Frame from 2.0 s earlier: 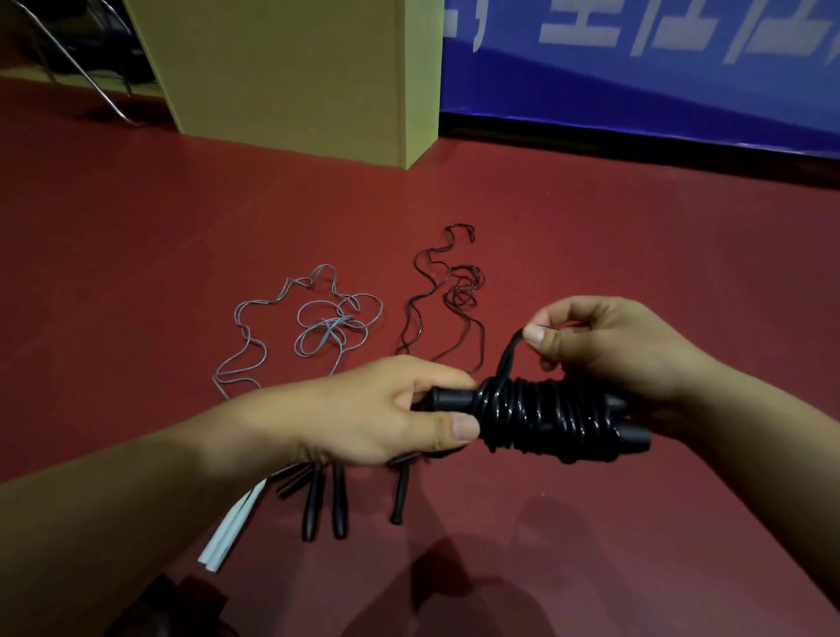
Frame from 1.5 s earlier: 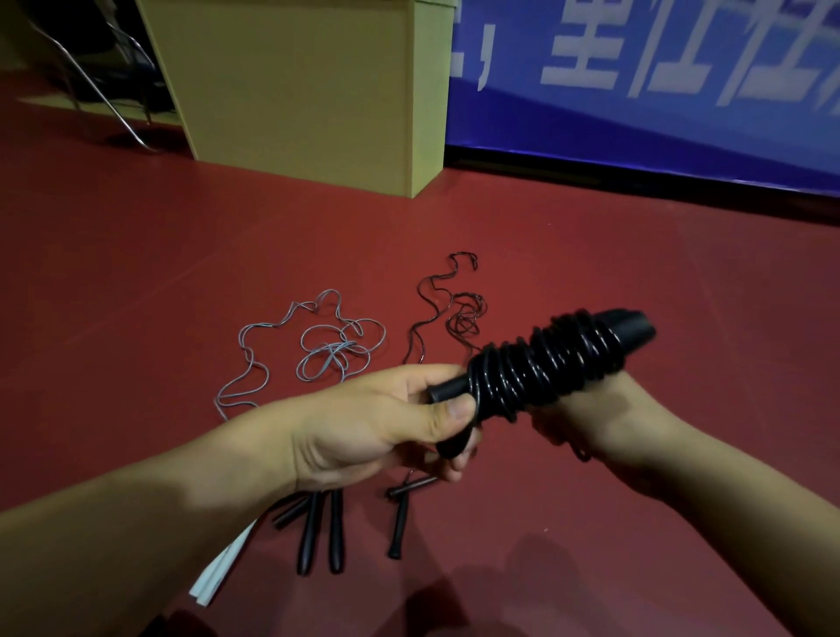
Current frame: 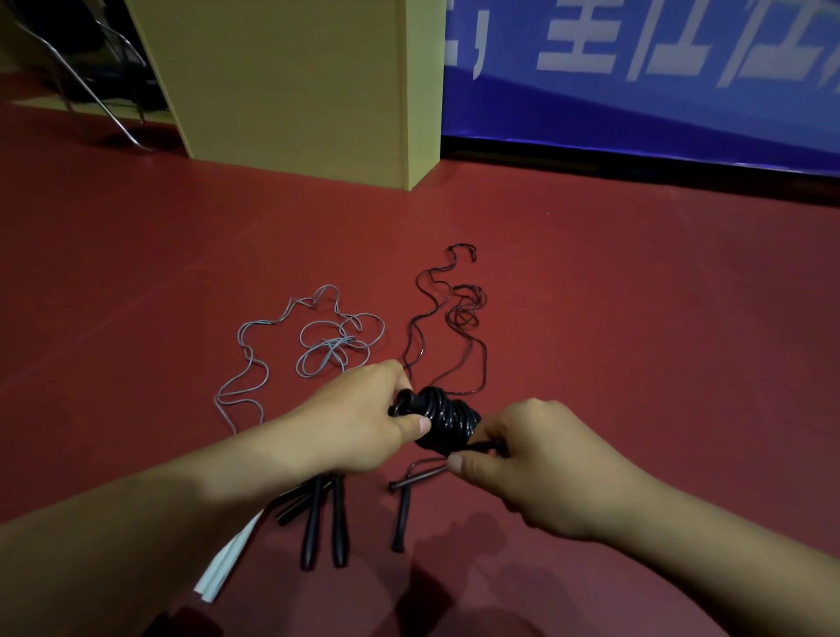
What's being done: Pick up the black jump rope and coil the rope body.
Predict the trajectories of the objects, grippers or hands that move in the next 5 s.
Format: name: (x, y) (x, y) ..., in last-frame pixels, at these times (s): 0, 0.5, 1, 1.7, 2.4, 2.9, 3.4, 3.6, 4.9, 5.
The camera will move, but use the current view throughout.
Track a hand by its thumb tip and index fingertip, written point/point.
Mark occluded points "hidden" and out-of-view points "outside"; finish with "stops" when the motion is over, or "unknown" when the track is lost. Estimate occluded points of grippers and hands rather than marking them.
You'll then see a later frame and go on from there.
black jump rope: (444, 419) (462, 484) (468, 487) (432, 398) (409, 423) (416, 439) (412, 441) (415, 441) (409, 434) (403, 435)
left hand: (429, 415)/(405, 403) (443, 468)/(452, 452) (448, 421)/(458, 430) (449, 333)/(469, 353) (462, 359)/(458, 357) (470, 379)/(454, 393) (485, 360)/(456, 385) (483, 366)/(451, 393) (465, 379)/(412, 408) (458, 361)/(408, 399)
right hand: (448, 452)/(482, 462) (476, 400)/(494, 426) (479, 363)/(487, 392) (493, 337)/(491, 361) (484, 345)/(463, 359) (471, 354)/(472, 354) (480, 340)/(481, 357) (483, 341)/(481, 362) (477, 350)/(482, 360) (480, 342)/(483, 345)

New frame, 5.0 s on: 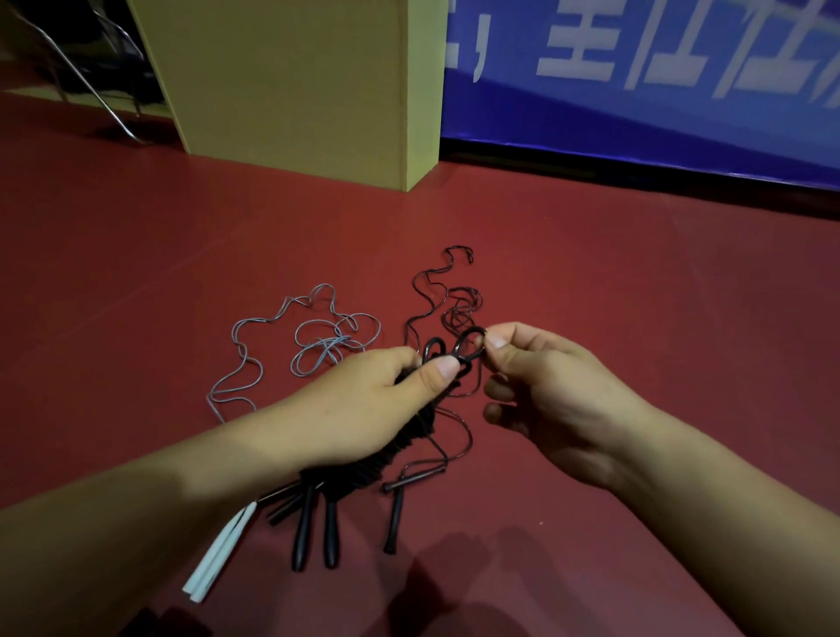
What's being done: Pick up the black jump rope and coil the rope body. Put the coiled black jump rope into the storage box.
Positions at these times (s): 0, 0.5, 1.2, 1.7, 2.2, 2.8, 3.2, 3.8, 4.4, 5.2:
black jump rope: (400, 436) (406, 416) outside outside outside outside hidden hidden hidden hidden
black jump rope: (461, 315) (461, 315) (461, 315) (461, 315) (461, 315) (461, 315) (461, 315) (461, 315) (453, 377) (505, 406)
left hand: (456, 363)/(405, 400) (452, 324)/(426, 363) (54, 365)/(67, 450) outside outside (179, 461)/(181, 501) (392, 385)/(369, 412) (418, 495)/(380, 475) (416, 522)/(399, 532) (478, 438)/(479, 451)
right hand: (477, 344)/(480, 347) (454, 294)/(447, 312) (110, 377)/(98, 433) outside outside (255, 446)/(264, 480) (415, 400)/(418, 430) (455, 504)/(458, 532) (448, 526)/(444, 547) (553, 348)/(509, 362)

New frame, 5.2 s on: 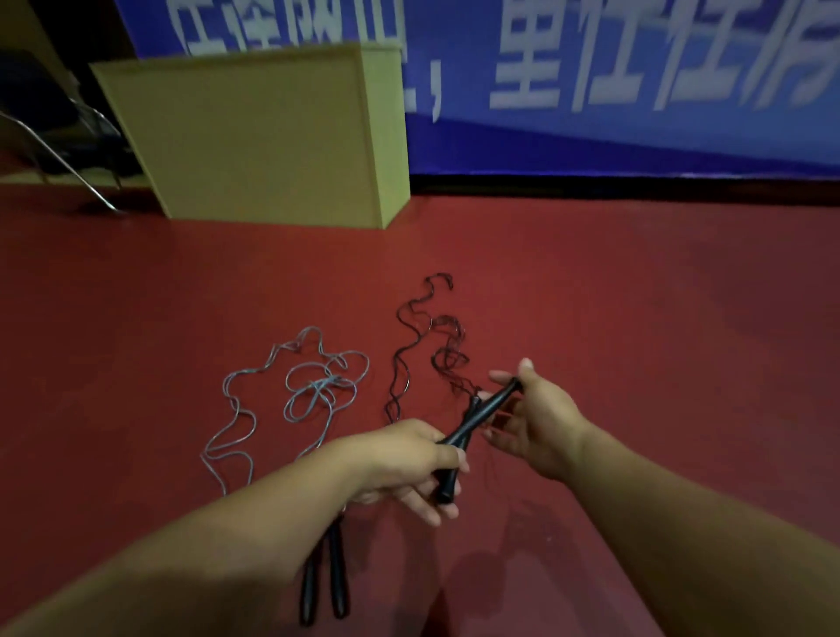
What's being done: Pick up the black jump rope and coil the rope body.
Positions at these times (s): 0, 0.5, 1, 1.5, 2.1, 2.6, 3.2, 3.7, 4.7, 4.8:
black jump rope: (470, 420) (428, 364) (392, 338) (342, 319) (332, 331) (326, 360) (445, 404) (439, 388) (412, 403) (414, 400)
left hand: (463, 456)/(466, 470) (413, 375)/(423, 348) (431, 336)/(447, 353) (358, 307)/(377, 313) (324, 302)/(337, 305) (324, 335)/(335, 355) (435, 425)/(421, 456) (437, 408)/(401, 429) (395, 425)/(388, 443) (406, 414)/(390, 441)
right hand: (525, 360)/(486, 379) (469, 296)/(454, 323) (431, 320)/(420, 330) (438, 317)/(414, 357) (420, 321)/(397, 395) (474, 332)/(497, 389) (478, 312)/(478, 362) (470, 319)/(487, 369) (511, 368)/(517, 376) (509, 367)/(518, 369)

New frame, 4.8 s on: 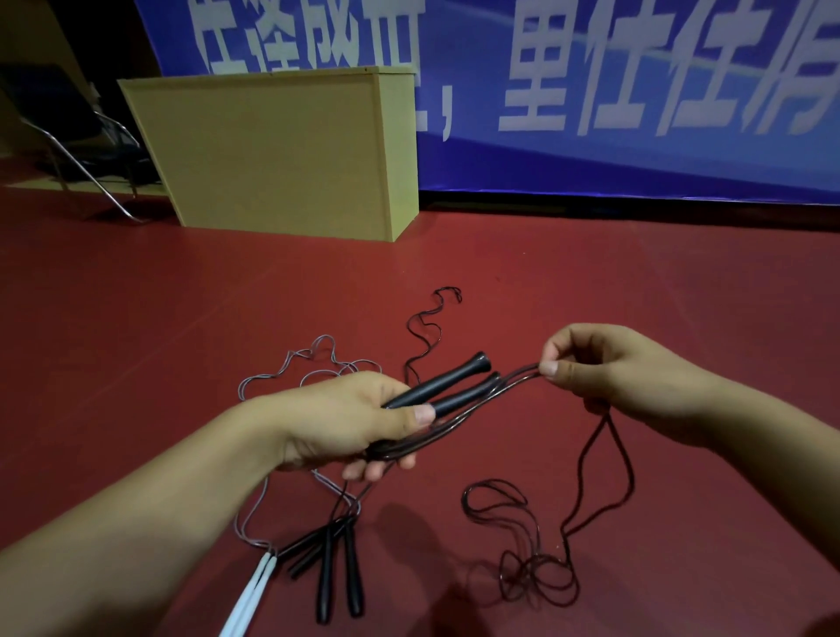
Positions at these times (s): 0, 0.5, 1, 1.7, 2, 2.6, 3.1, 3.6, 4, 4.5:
black jump rope: (449, 401) (475, 438) (439, 361) (378, 343) (388, 358) (467, 438) (481, 430) (501, 413) (515, 424) (458, 362)
left hand: (444, 412)/(427, 438) (460, 466)/(467, 490) (446, 381)/(448, 396) (384, 352)/(382, 368) (397, 369)/(393, 375) (459, 462)/(446, 457) (469, 449)/(470, 449) (494, 426)/(489, 438) (501, 437)/(492, 449) (458, 378)/(458, 392)
right hand: (536, 372)/(544, 375) (522, 367)/(525, 364) (466, 418)/(463, 404) (455, 408)/(469, 424) (438, 421)/(456, 430) (464, 377)/(473, 373) (482, 394)/(482, 398) (485, 358)/(487, 372) (478, 353)/(481, 367) (461, 382)/(472, 409)

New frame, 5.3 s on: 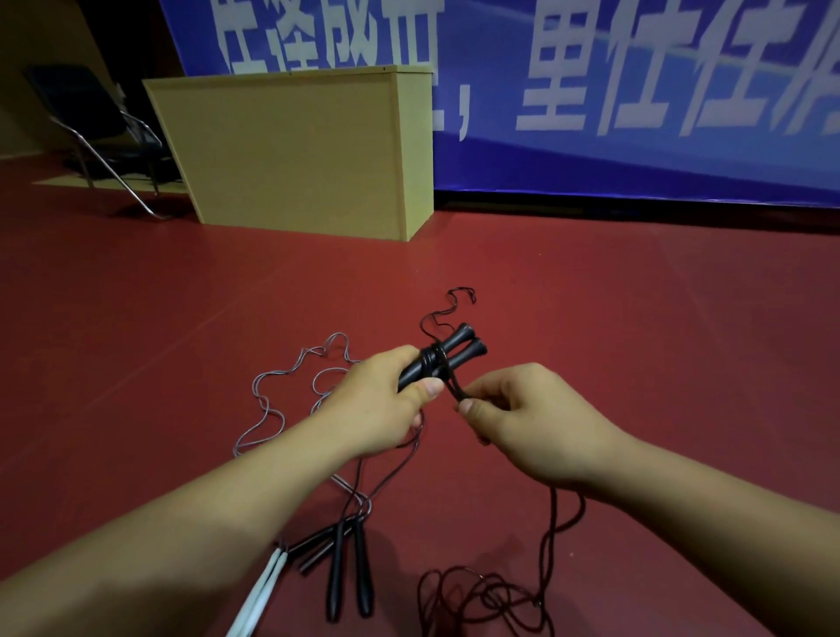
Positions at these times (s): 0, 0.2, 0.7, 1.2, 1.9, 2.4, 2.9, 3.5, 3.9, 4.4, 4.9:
black jump rope: (434, 363) (419, 364) (473, 410) (493, 449) (465, 332) (429, 348) (419, 355) (508, 468) (537, 459) (477, 337) (434, 333)
left hand: (434, 377)/(426, 384) (421, 378)/(416, 385) (462, 429)/(451, 427) (483, 468)/(472, 467) (461, 367)/(471, 360) (424, 372)/(425, 375) (418, 379)/(405, 386) (485, 485)/(472, 481) (507, 485)/(498, 490) (477, 366)/(480, 382) (433, 356)/(432, 379)
right hand: (462, 400)/(489, 429) (445, 404)/(470, 433) (475, 356)/(488, 374) (476, 395)/(491, 393) (486, 367)/(475, 402) (464, 414)/(477, 428) (462, 408)/(474, 425) (498, 402)/(501, 385) (517, 418)/(523, 410) (485, 367)/(480, 383) (469, 401)/(481, 418)

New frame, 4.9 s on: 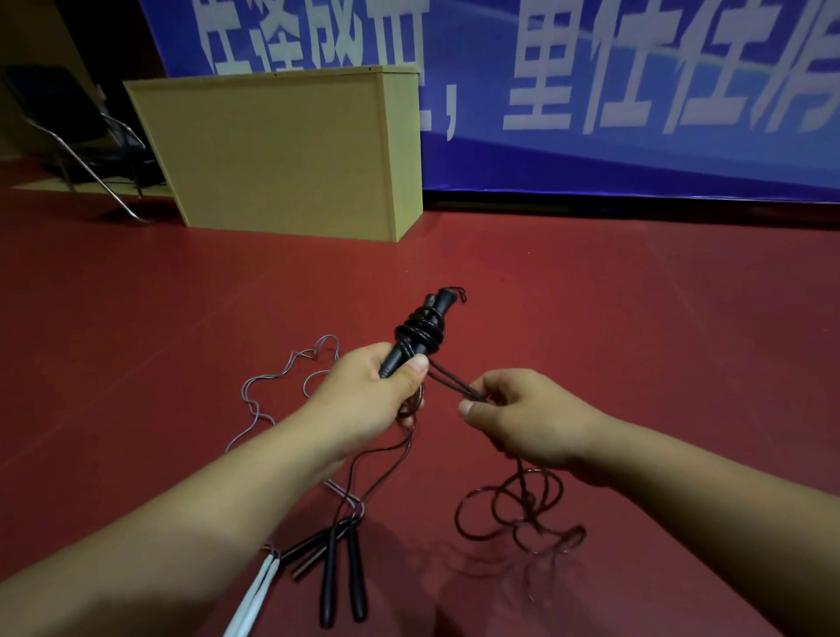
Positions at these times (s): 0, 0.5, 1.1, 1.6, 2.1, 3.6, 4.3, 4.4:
black jump rope: (420, 334) (409, 366) (455, 437) (527, 455) (497, 347) (447, 364) (509, 489) (516, 492)
left hand: (420, 357)/(419, 380) (407, 388)/(388, 398) (443, 458)/(409, 450) (500, 484)/(485, 487) (503, 373)/(506, 391) (432, 387)/(417, 387) (499, 506)/(462, 505) (505, 510)/(468, 509)
right hand: (457, 402)/(469, 419) (446, 411)/(477, 437) (460, 407)/(475, 417) (506, 404)/(508, 386) (482, 373)/(486, 402) (465, 409)/(485, 431) (487, 437)/(511, 426) (494, 436)/(505, 423)

